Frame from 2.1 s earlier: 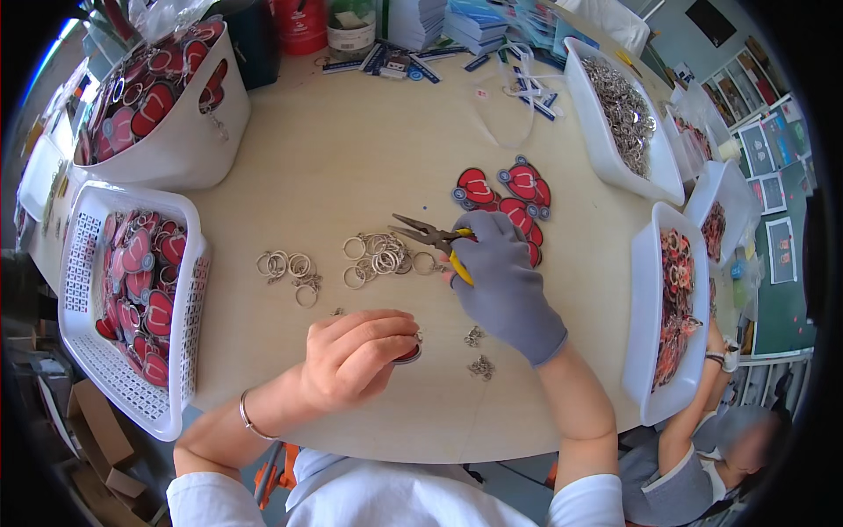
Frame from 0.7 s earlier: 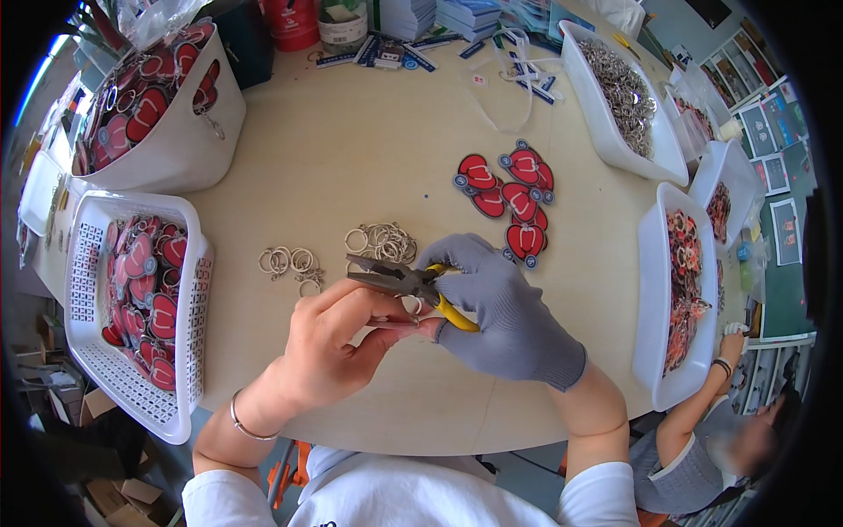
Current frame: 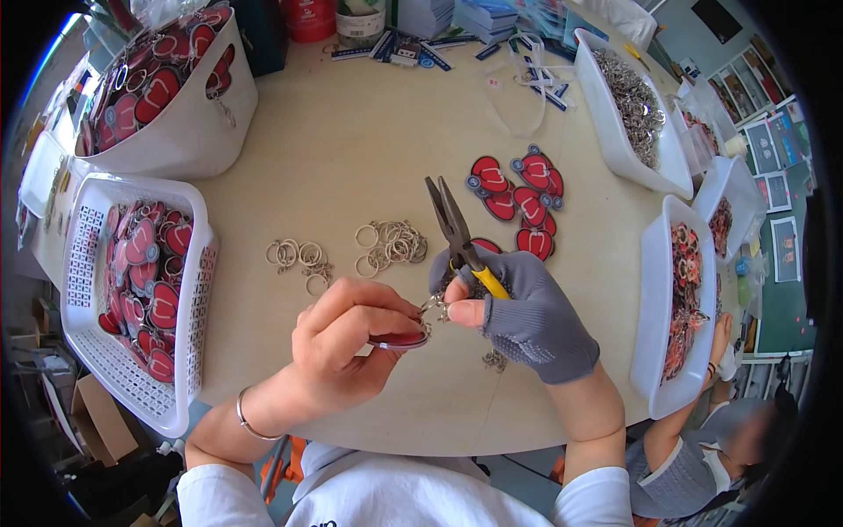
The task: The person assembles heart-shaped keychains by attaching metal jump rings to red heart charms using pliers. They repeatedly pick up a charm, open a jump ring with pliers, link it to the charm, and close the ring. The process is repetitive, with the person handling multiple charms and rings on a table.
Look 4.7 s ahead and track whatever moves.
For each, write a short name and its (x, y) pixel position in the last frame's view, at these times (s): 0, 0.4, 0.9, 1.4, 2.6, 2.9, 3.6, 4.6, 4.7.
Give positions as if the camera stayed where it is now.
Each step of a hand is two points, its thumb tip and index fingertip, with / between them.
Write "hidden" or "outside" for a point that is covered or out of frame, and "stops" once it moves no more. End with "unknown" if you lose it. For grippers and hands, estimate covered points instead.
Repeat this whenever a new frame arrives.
yellow-handled pliers: (464, 248) (458, 254) (456, 258) (462, 268) (467, 374) (463, 384) (459, 380) (471, 380) (472, 382)
red flip-flop charm: (399, 339) (396, 341) (400, 332) (388, 353) (378, 395) (376, 401) (378, 400) (370, 384) (371, 385)
metal key ring with chain: (436, 306) (432, 318) (435, 324) (423, 316) (398, 364) (400, 365) (399, 352) stops
left hand: (406, 328)/(406, 328) (417, 337)/(404, 333) (429, 343)/(411, 326) (386, 335)/(395, 333) (388, 372)/(374, 376) (383, 379)/(371, 387) (376, 372)/(370, 387) (386, 378)/(372, 388) (384, 375)/(374, 389)
right hand: (447, 308)/(450, 303) (441, 318)/(443, 309) (446, 325)/(440, 304) (440, 340)/(442, 323) (461, 400)/(491, 380) (465, 399)/(488, 388) (482, 393)/(493, 382) (478, 401)/(500, 388) (476, 406)/(498, 388)

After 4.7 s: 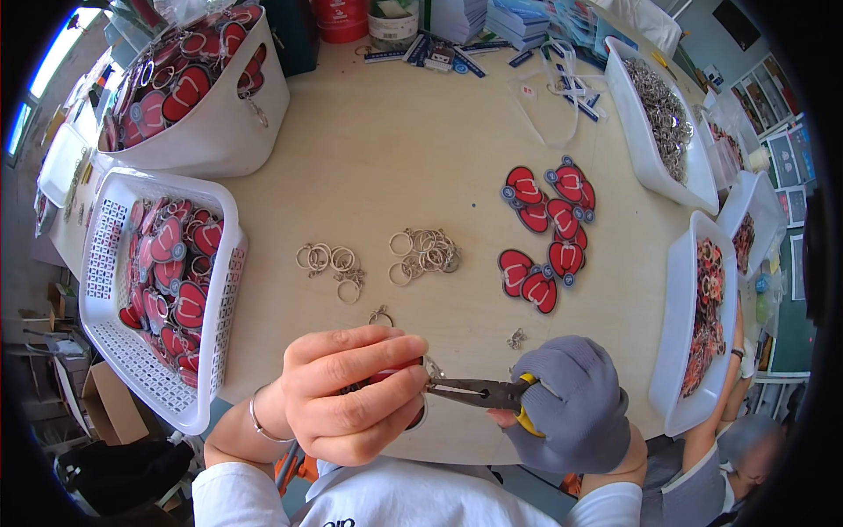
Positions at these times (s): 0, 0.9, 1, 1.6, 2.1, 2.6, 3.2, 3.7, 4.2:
yellow-handled pliers: (499, 394) (494, 371) (534, 292) (535, 266) (584, 239) (523, 306) (535, 297) (540, 281) (540, 297)
red flip-flop charm: (514, 271) (514, 271) (514, 271) (514, 271) (549, 270) (502, 190) (482, 325) (471, 315) (478, 323)
left hand: (416, 385)/(407, 400) (402, 364)/(398, 372) (324, 320)/(321, 327) (282, 273)/(261, 215) (524, 279)/(553, 261) (489, 202)/(489, 174) (484, 323)/(487, 310) (474, 318)/(482, 299) (489, 335)/(488, 316)
right hand: (501, 417)/(525, 401) (506, 387)/(532, 376) (524, 325)/(551, 310) (537, 306)/(551, 282) (569, 273)/(576, 265) (524, 336)/(532, 327) (536, 325)/(543, 318) (532, 309)/(545, 302) (527, 332)/(532, 324)

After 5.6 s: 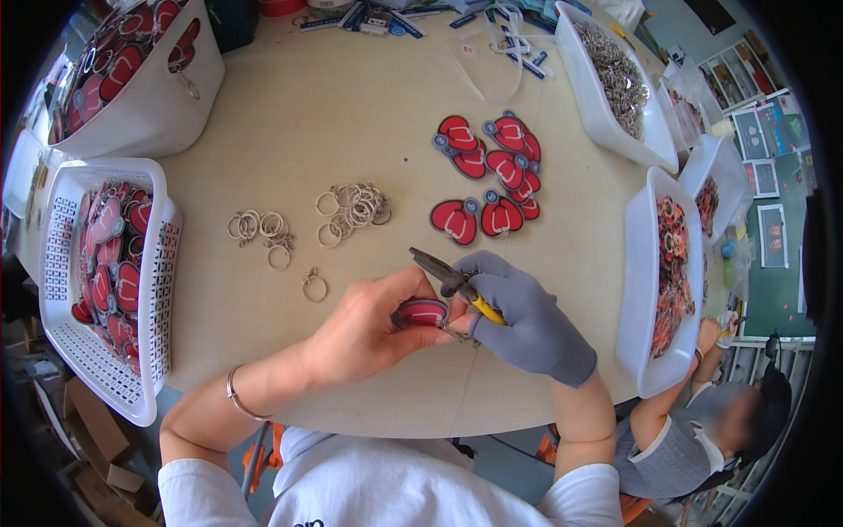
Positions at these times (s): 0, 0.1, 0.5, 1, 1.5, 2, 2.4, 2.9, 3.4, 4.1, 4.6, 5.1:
yellow-handled pliers: (457, 282) (454, 284) (452, 285) (469, 285) (470, 284) (447, 245) (370, 156) (438, 203) (442, 215) (432, 219) (449, 233) (476, 311)
red flip-flop charm: (421, 314) (421, 316) (416, 315) (412, 312) (419, 326) (374, 304) (294, 221) (383, 288) (388, 317) (392, 326) (387, 331) (355, 331)
metal key ring with chain: hidden hidden hidden hidden hidden hidden (367, 195) (446, 244) (449, 278) (446, 287) (449, 304) (370, 314)
left hand: (439, 336)/(424, 311) (442, 338)/(428, 314) (433, 334)/(424, 314) (446, 333)/(421, 319) (434, 337)/(430, 321) (390, 300)/(387, 289) (321, 223)/(300, 214) (405, 298)/(395, 283) (416, 319)/(385, 312) (411, 313)/(378, 313) (390, 317)/(369, 324) (356, 313)/(332, 333)
right hand: (459, 325)/(461, 310) (457, 327)/(460, 311) (457, 326)/(455, 313) (455, 324)/(461, 317) (457, 331)/(461, 321) (442, 295)/(445, 283) (371, 188)/(383, 175) (425, 233)/(414, 249) (422, 257)/(403, 258) (421, 267)/(400, 299) (428, 293)/(407, 300) (443, 347)/(446, 322)

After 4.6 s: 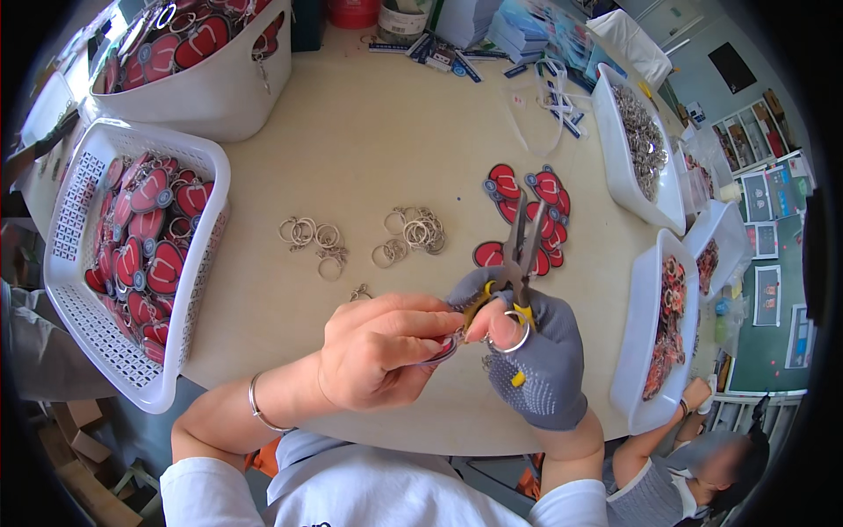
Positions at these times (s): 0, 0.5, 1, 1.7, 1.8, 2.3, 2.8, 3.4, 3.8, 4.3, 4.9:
yellow-handled pliers: (514, 274) (514, 341) (488, 355) (491, 370) (490, 373) (484, 385) (507, 365) (498, 370) (495, 374) (545, 249) (509, 242)
red flip-flop charm: (437, 350) (414, 348) (418, 357) (414, 375) (418, 377) (417, 385) (417, 374) (429, 376) (430, 378) hidden hidden
metal key ring with chain: (506, 332) (435, 333) (453, 323) (455, 337) (445, 356) (448, 347) (455, 349) (462, 370) (461, 372) hidden hidden
left hand: (441, 339)/(435, 342) (414, 331)/(409, 347) (409, 339)/(410, 349) (427, 345)/(438, 335) (431, 348)/(440, 341) (428, 351)/(436, 350) (427, 355)/(441, 351) (444, 375)/(460, 360) (439, 374)/(458, 364) (112, 226)/(105, 181) (466, 268)/(493, 247)
right hand: (491, 321)/(468, 325) (483, 369)/(487, 348) (469, 384)/(502, 372) (468, 390)/(506, 381) (466, 395)/(503, 387) (469, 397)/(508, 397) (484, 380)/(528, 373) (487, 382)/(520, 371) (489, 387)/(517, 375) (518, 279)/(537, 263) (497, 275)/(515, 262)

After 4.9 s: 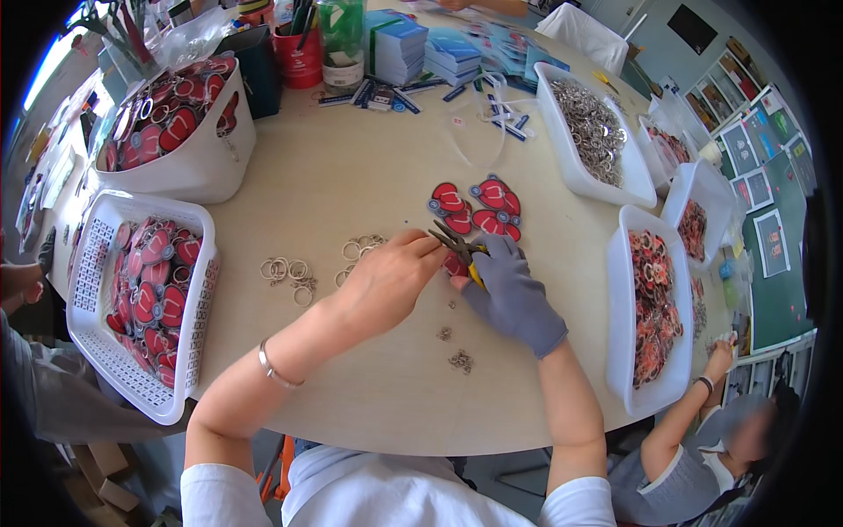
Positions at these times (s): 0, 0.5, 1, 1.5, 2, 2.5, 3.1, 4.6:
yellow-handled pliers: (464, 252) (458, 282) (476, 272) (465, 293) (447, 297) (444, 307) (449, 308) (415, 280)
red flip-flop charm: (452, 263) (396, 270) (389, 304) (389, 302) (402, 323) (399, 330) (405, 345) (355, 311)
left hand: (424, 281)/(444, 258) (385, 264)/(399, 252) (390, 294)/(394, 278) (399, 303)/(401, 282) (420, 336)/(413, 321) (424, 342)/(407, 330) (430, 357)/(415, 341) (365, 309)/(367, 301)
right hand: (457, 283)/(474, 269) (465, 307)/(470, 301) (479, 301)/(479, 289) (469, 320)/(474, 311) (435, 334)/(442, 325) (434, 335)/(443, 327) (437, 341)/(436, 333) (393, 301)/(404, 293)

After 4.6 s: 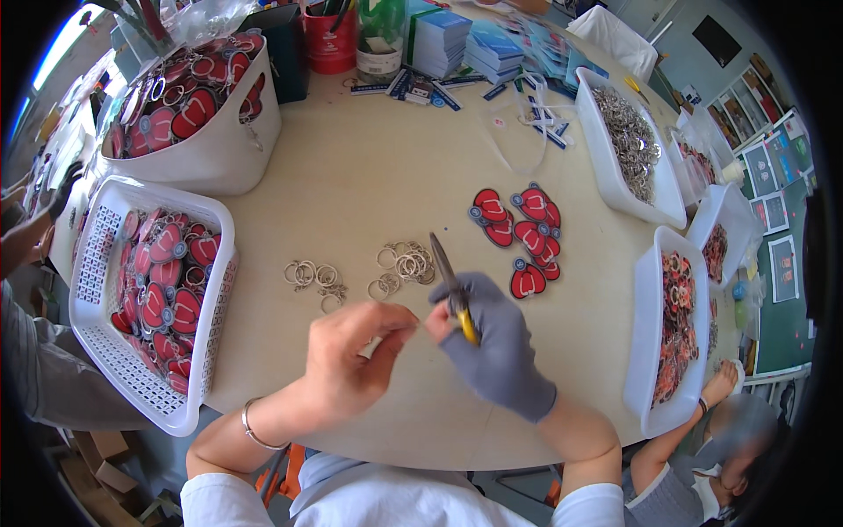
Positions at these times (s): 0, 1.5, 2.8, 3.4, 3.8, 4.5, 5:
yellow-handled pliers: (457, 296) (508, 276) (481, 379) (475, 391) (470, 396) (469, 393) (463, 394)
red flip-flop charm: (393, 329) (411, 357) (390, 382) (385, 384) (391, 388) (392, 395) (386, 390)
metal key ring with chain: (432, 320) (449, 338) (420, 360) (422, 357) (430, 357) (421, 361) (420, 360)
left hand: (402, 325)/(407, 319) (431, 361)/(426, 352) (389, 359)/(406, 365) (391, 364)/(412, 356) (390, 368)/(411, 356) (397, 376)/(405, 361) (382, 363)/(392, 351)
right hand: (433, 318)/(444, 310) (459, 331)/(459, 325) (472, 404)/(496, 389) (451, 412)/(484, 404) (449, 415)/(479, 407) (454, 410)/(480, 398) (449, 415)/(477, 404)

